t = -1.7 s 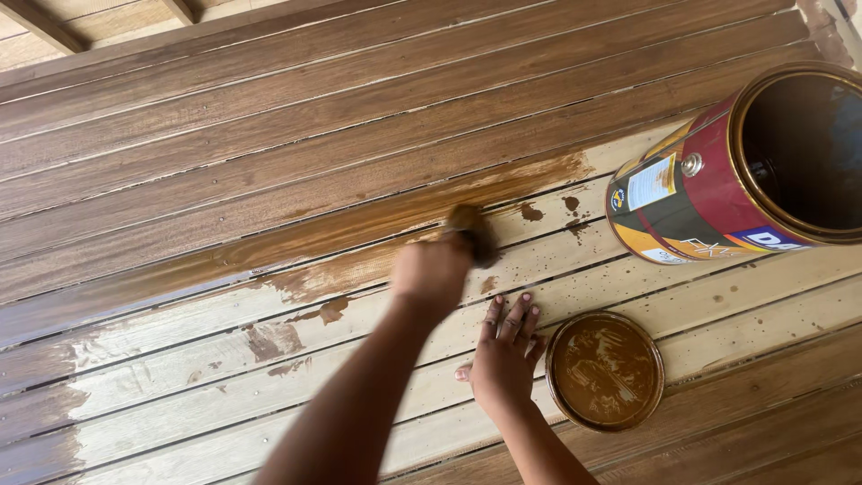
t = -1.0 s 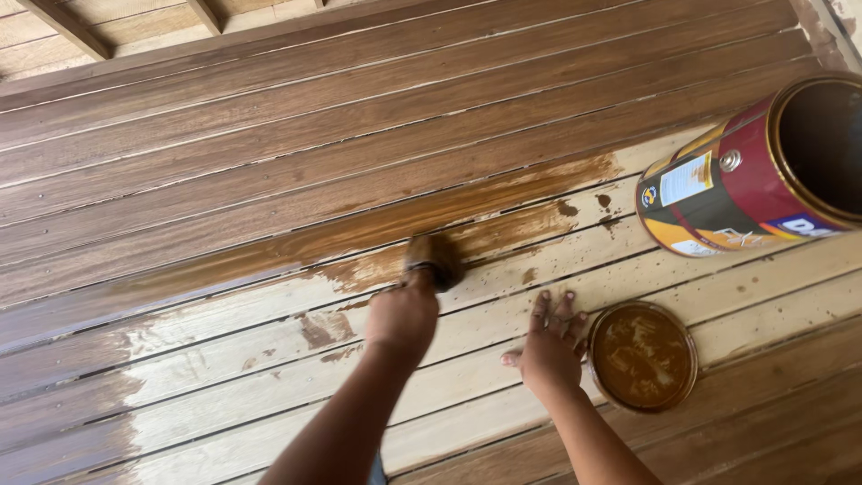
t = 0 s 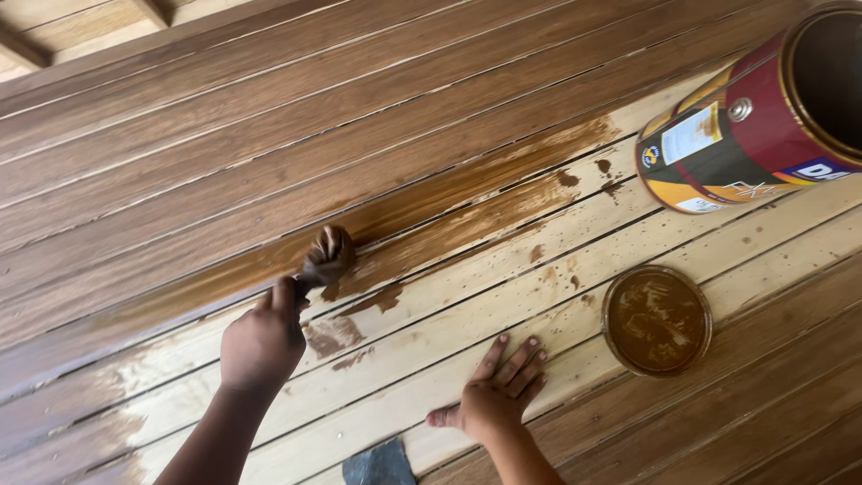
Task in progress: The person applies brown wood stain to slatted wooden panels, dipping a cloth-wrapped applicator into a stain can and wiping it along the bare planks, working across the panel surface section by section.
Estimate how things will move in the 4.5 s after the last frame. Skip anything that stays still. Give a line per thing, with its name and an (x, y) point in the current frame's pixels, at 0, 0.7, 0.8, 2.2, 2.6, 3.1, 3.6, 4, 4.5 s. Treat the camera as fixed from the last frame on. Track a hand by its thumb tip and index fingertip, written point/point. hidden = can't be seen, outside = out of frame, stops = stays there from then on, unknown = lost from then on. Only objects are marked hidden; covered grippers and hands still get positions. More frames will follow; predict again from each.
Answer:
cloth-wrapped stain applicator: (325, 259) (542, 166) (530, 172) (241, 291) (67, 360) (154, 320) (114, 339) (108, 349) (375, 239)
left hand: (295, 307)/(288, 288) (524, 210)/(516, 206) (518, 215)/(508, 210) (239, 343)/(228, 326) (90, 402)/(86, 402) (136, 365)/(150, 370) (86, 392)/(93, 400) (113, 403)/(112, 407) (376, 287)/(363, 282)
right hand: (426, 411)/(515, 338) (474, 376)/(509, 342) (472, 379)/(509, 344) (471, 377)/(544, 304) (475, 372)/(543, 302) (473, 370)/(536, 307) (458, 382)/(523, 313) (445, 392)/(513, 323) (433, 400)/(499, 331)

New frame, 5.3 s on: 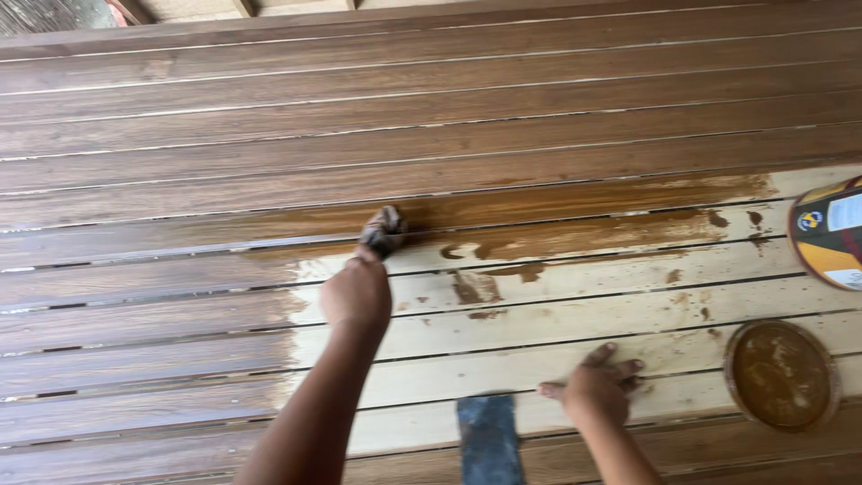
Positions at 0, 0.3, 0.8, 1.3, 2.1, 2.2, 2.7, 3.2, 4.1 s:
cloth-wrapped stain applicator: (382, 233) (187, 252) (151, 265) (403, 273) (400, 268) (401, 267) (269, 283) (455, 269) (467, 269)
blue-grey sandpaper piece: (490, 439) (490, 439) (457, 465) (463, 467) (447, 450) stops
left hand: (366, 268)/(356, 261) (174, 291)/(171, 293) (145, 301)/(137, 299) (384, 312)/(373, 283) (393, 309)/(379, 300) (389, 311)/(373, 295) (268, 327)/(266, 331) (425, 306)/(426, 288) (466, 307)/(444, 290)
right hand: (540, 384)/(619, 341) (535, 380)/(583, 352) (469, 367)/(535, 343) (466, 377)/(534, 340) (458, 391)/(497, 343) (484, 380)/(517, 340) (525, 374)/(580, 322) (524, 380)/(574, 329) (585, 382)/(611, 329)

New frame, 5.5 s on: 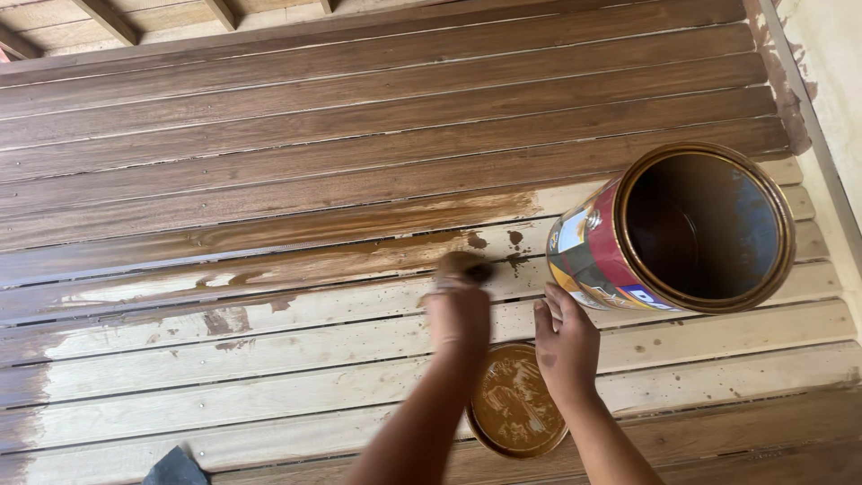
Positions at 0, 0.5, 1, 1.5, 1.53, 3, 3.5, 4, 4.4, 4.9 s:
cloth-wrapped stain applicator: (463, 271) (366, 273) (415, 271) (235, 291) (226, 294) (378, 282) (157, 318) (304, 301) (475, 271) (392, 279)
left hand: (463, 303)/(447, 294) (377, 304)/(366, 309) (426, 308)/(416, 295) (236, 322)/(226, 320) (226, 324)/(216, 321) (413, 309)/(407, 313) (152, 338)/(150, 353) (300, 335)/(290, 340) (470, 314)/(462, 311) (393, 310)/(387, 310)
right hand: (535, 304)/(546, 284) (525, 319)/(530, 291) (484, 349)/(497, 318) (361, 413)/(429, 333) (360, 415)/(430, 332) (392, 398)/(443, 335) (349, 433)/(429, 342) (352, 429)/(425, 343) (358, 426)/(429, 338) (353, 426)/(428, 335)

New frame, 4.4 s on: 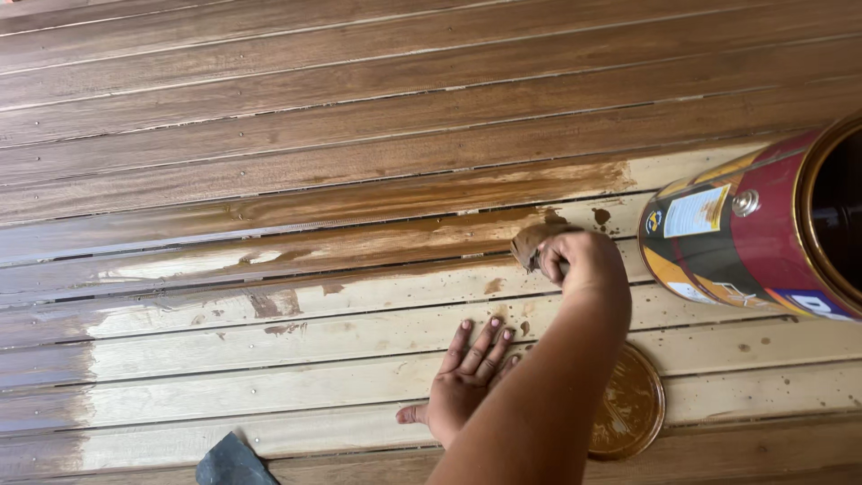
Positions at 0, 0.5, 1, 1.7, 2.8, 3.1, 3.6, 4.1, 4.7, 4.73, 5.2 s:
cloth-wrapped stain applicator: (537, 247) (443, 252) (156, 286) (132, 339) (300, 331) (156, 345) (263, 319) (223, 324) (64, 342) (65, 342) (234, 330)
left hand: (529, 293)/(521, 290) (444, 287)/(437, 287) (139, 317)/(133, 317) (134, 341)/(119, 326) (282, 343)/(297, 339) (145, 357)/(153, 344) (259, 341)/(287, 320) (217, 334)/(236, 330) (59, 351)/(70, 346) (62, 352)/(75, 345) (229, 342)/(245, 324)
right hand: (410, 407)/(486, 319) (406, 408)/(486, 315) (428, 400)/(507, 308) (454, 380)/(526, 308) (411, 393)/(503, 325) (415, 393)/(504, 324) (437, 378)/(525, 312) (450, 367)/(528, 308) (348, 423)/(425, 346) stops

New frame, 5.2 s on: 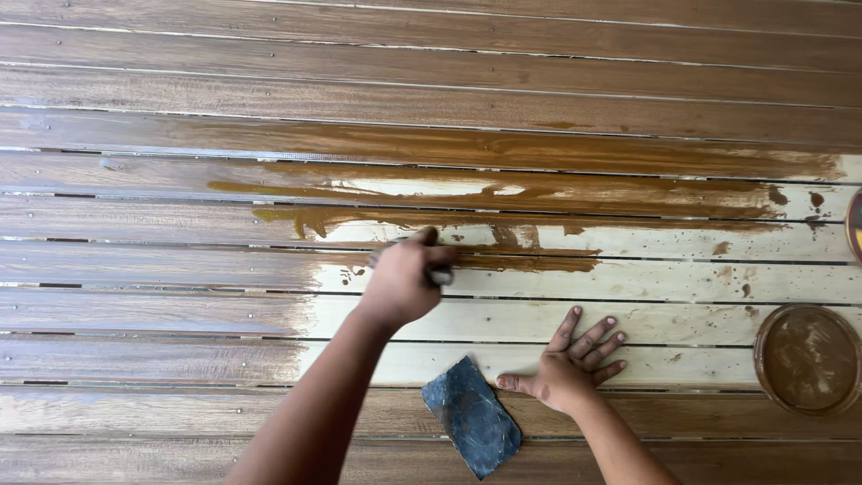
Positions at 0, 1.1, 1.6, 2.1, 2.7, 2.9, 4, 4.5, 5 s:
cloth-wrapped stain applicator: (436, 263) (308, 243) (329, 247) (292, 249) (346, 237) (225, 237) (571, 234) (680, 245) (546, 247)
round stain can lid: (808, 358) (808, 358) (808, 358) (808, 358) (808, 358) (808, 358) (808, 358) outside outside
left hand: (429, 274)/(449, 257) (310, 296)/(295, 269) (310, 306)/(312, 273) (275, 296)/(275, 278) (332, 277)/(329, 272) (230, 275)/(225, 264) (577, 278)/(567, 261) (665, 287)/(660, 270) (532, 291)/(529, 258)
right hand: (499, 377)/(583, 309) (493, 377)/(576, 308) (491, 375)/(574, 308) (486, 377)/(570, 310) (488, 374)/(572, 308) (487, 375)/(572, 308) (587, 387)/(593, 346) (737, 369)/(737, 338) (704, 358)/(740, 293)

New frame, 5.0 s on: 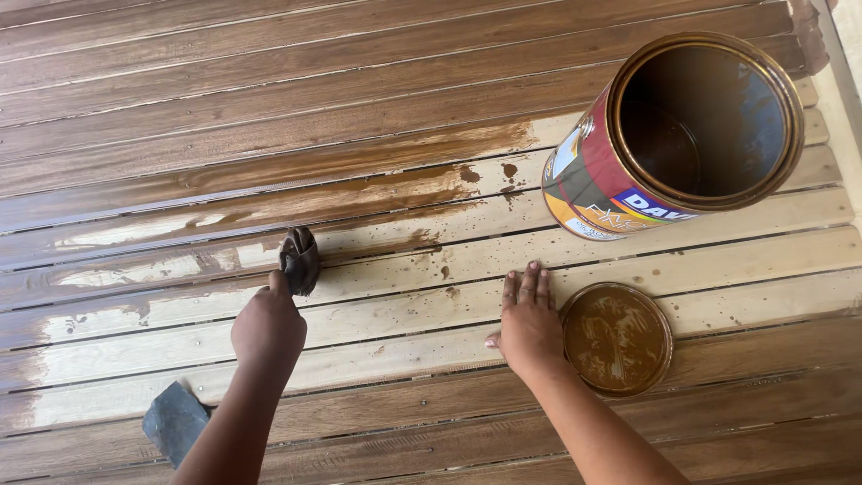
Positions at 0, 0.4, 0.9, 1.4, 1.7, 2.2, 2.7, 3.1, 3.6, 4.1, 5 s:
cloth-wrapped stain applicator: (299, 261) (460, 247) (408, 259) (485, 230) (391, 246) (378, 257) (258, 263) (316, 257) (452, 240) (206, 271) (111, 319)
left hand: (283, 307)/(285, 275) (431, 280)/(423, 267) (376, 275)/(381, 260) (449, 269)/(445, 243) (358, 275)/(357, 259) (366, 308)/(354, 309) (236, 298)/(225, 302) (313, 292)/(299, 295) (432, 273)/(421, 267) (183, 308)/(182, 295) (94, 351)/(93, 346)
right hand: (487, 341)/(515, 270) (490, 343)/(517, 274) (493, 343)/(520, 276) (494, 346)/(521, 276) (492, 343)/(521, 275) (495, 338)/(523, 272) (497, 340)/(526, 272) (499, 339)/(527, 270) (515, 337)/(539, 269) (536, 328)/(555, 274) (457, 346)/(507, 310)

